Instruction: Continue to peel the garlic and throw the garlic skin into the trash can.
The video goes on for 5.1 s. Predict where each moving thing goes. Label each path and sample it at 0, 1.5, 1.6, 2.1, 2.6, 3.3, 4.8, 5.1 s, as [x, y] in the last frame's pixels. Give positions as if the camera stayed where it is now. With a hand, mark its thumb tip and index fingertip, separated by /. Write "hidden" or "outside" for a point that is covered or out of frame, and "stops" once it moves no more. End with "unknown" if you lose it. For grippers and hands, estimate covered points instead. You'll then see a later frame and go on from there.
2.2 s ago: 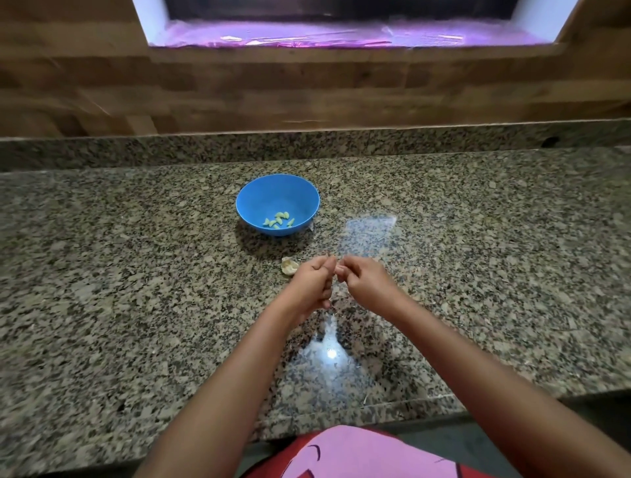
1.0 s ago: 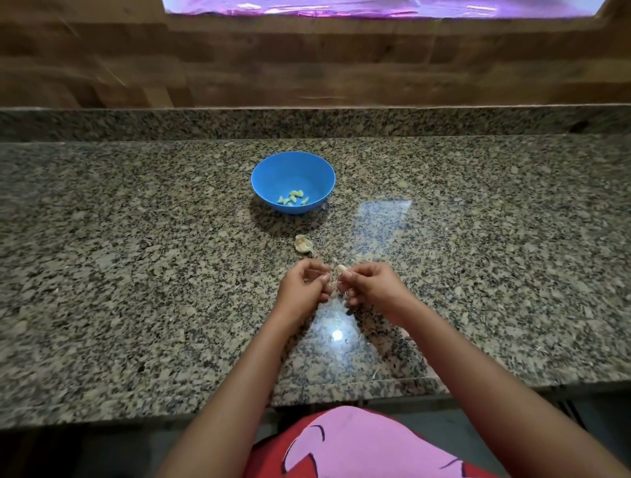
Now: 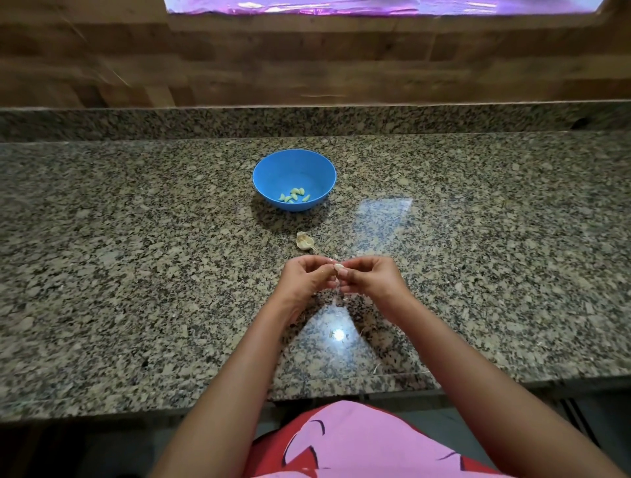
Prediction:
garlic clove: [337, 267] [339, 265] [338, 265] [337, 261] [342, 260] [343, 257] [293, 264] [293, 267]
left hand: [334, 268]/[336, 267] [331, 266]/[334, 265] [338, 264]/[335, 262] [337, 260]/[335, 260] [337, 257]/[345, 261] [336, 257]/[338, 261] [303, 264]/[289, 251] [366, 288]/[339, 251]
right hand: [337, 274]/[335, 270] [341, 271]/[342, 265] [339, 269]/[340, 265] [338, 267]/[338, 263] [353, 270]/[353, 261] [347, 261]/[359, 250] [350, 257]/[348, 257] [371, 259]/[370, 256]

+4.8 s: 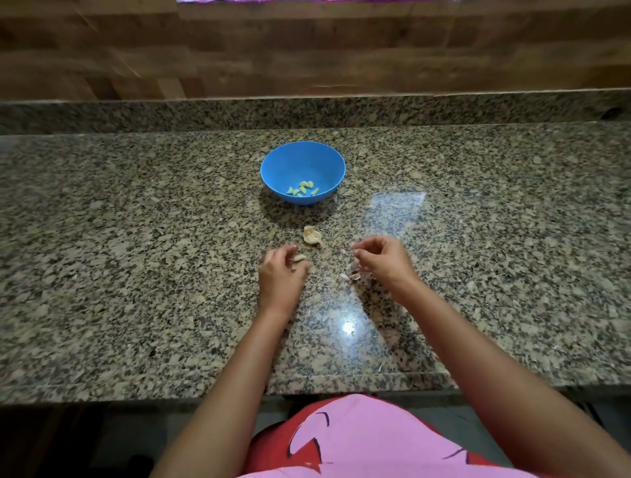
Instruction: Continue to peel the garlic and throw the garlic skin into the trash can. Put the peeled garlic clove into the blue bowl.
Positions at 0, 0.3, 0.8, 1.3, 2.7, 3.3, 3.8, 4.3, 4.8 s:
bits of garlic skin: [351, 275] [353, 277] [356, 280] [318, 294] outside hidden hidden hidden hidden
left hand: [309, 258]/[296, 244] [373, 284]/[346, 245] [349, 289]/[358, 269] [310, 305]/[314, 297] outside outside outside outside [150, 270]/[161, 269]
right hand: [357, 252]/[355, 252] [379, 255]/[378, 251] [377, 270]/[373, 263] [333, 294]/[326, 290] outside outside outside outside [202, 259]/[190, 260]

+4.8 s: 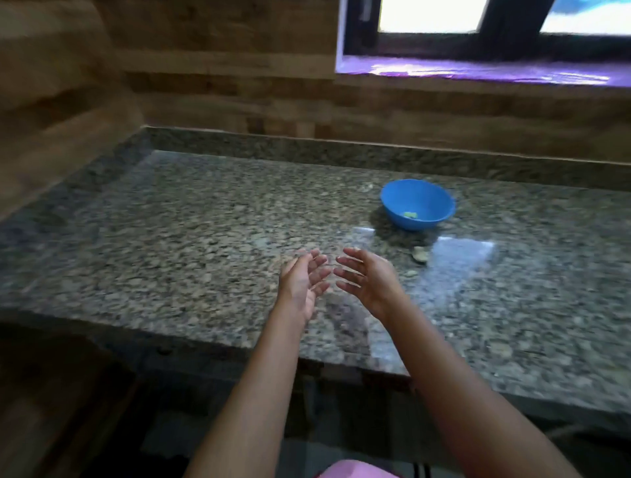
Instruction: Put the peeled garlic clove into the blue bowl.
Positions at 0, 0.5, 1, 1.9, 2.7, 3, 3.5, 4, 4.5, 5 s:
garlic clove: [412, 273] [412, 273] [422, 206] hidden hidden hidden hidden hidden hidden hidden
partial garlic bulb: [421, 254] [421, 254] [421, 254] [422, 253] [425, 257] [421, 259] [405, 249] stops
garlic clove: hidden hidden hidden hidden hidden [434, 260] [447, 264] [451, 263] [445, 273] [440, 260]
left hand: [310, 255]/[321, 255] [407, 276]/[400, 270] [420, 206]/[410, 206] [420, 254]/[417, 248] [424, 258]/[425, 254] [419, 257]/[420, 254] [407, 249]/[400, 238] [423, 279]/[422, 266] [440, 267]/[439, 270] [439, 253]/[441, 261]
right hand: [352, 252]/[340, 252] [449, 255]/[441, 254] [456, 234]/[446, 233] [422, 256]/[421, 253] [423, 259]/[430, 260] [432, 259]/[432, 260] [445, 264]/[446, 265] [457, 277]/[451, 279] [448, 273]/[441, 271] [454, 269]/[459, 272]

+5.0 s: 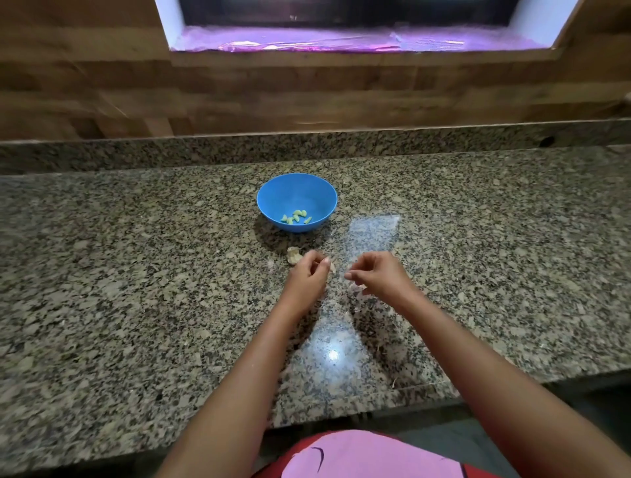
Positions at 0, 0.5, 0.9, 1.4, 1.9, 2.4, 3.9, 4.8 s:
garlic clove: [330, 266] [327, 274] [336, 275] [343, 282] [345, 270] [345, 264] [331, 278] [338, 286]
left hand: [328, 258]/[330, 268] [322, 268]/[323, 271] [334, 266]/[333, 277] [341, 270]/[342, 268] [345, 259]/[344, 273] [344, 251]/[350, 258] [328, 269]/[332, 282] [332, 285]/[337, 282]
right hand: [345, 274]/[350, 276] [353, 284]/[341, 278] [337, 274]/[336, 282] [342, 284]/[340, 292] [342, 269]/[345, 281] [344, 260]/[344, 274] [347, 285]/[348, 295] [346, 287]/[343, 287]

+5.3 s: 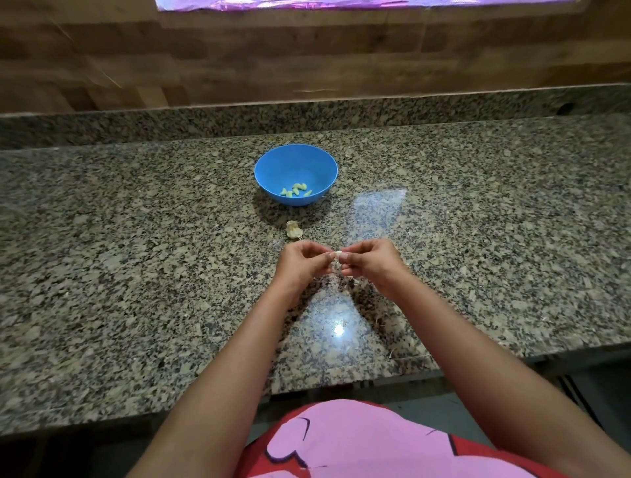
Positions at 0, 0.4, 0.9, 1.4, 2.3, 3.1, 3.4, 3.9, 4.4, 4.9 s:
garlic clove: [337, 254] [341, 251] [342, 252] [342, 251] [298, 255] stops
bits of garlic skin: hidden hidden [346, 271] [346, 271] [346, 271] [365, 266] [363, 266] [362, 233] [346, 267] [346, 306]
left hand: [333, 256]/[331, 255] [326, 257]/[324, 255] [339, 254]/[339, 252] [338, 253]/[336, 251] [297, 252]/[295, 247] [356, 275]/[357, 263] [345, 266]/[349, 262] [341, 246]/[344, 241] [324, 272]/[325, 265] [320, 295]/[320, 289]
right hand: [340, 257]/[341, 256] [344, 256]/[343, 254] [341, 256]/[344, 248] [343, 252]/[343, 246] [350, 237]/[346, 247] [369, 260]/[367, 243] [367, 268]/[382, 237] [347, 241]/[362, 214] [356, 302]/[345, 291] [337, 351]/[338, 273]

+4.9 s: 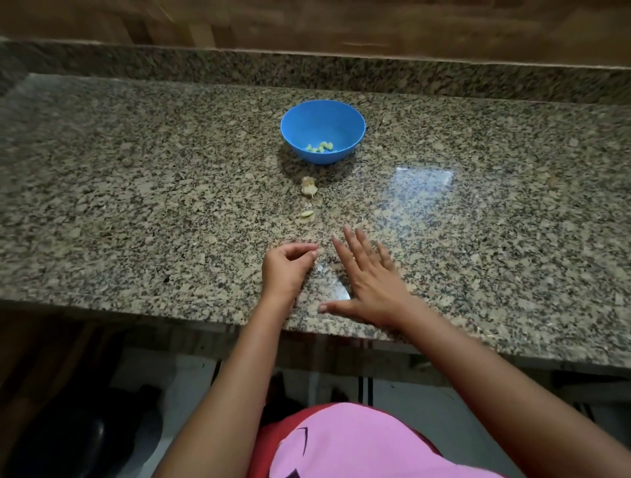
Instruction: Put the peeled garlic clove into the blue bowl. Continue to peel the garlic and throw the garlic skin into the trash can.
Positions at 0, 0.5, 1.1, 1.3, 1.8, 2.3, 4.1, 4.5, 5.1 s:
bits of garlic skin: [317, 251] [303, 243] [318, 223] [321, 222] [310, 216] [323, 223] outside outside hidden
left hand: [317, 251]/[318, 245] [310, 246]/[310, 240] [327, 231]/[328, 226] [330, 231]/[333, 226] [322, 228]/[324, 221] [331, 232]/[334, 227] outside outside outside
right hand: [319, 304]/[337, 233] [314, 291]/[345, 228] [364, 212]/[366, 214] [356, 213]/[363, 218] [331, 237]/[353, 205] [376, 274]/[367, 259] outside outside outside

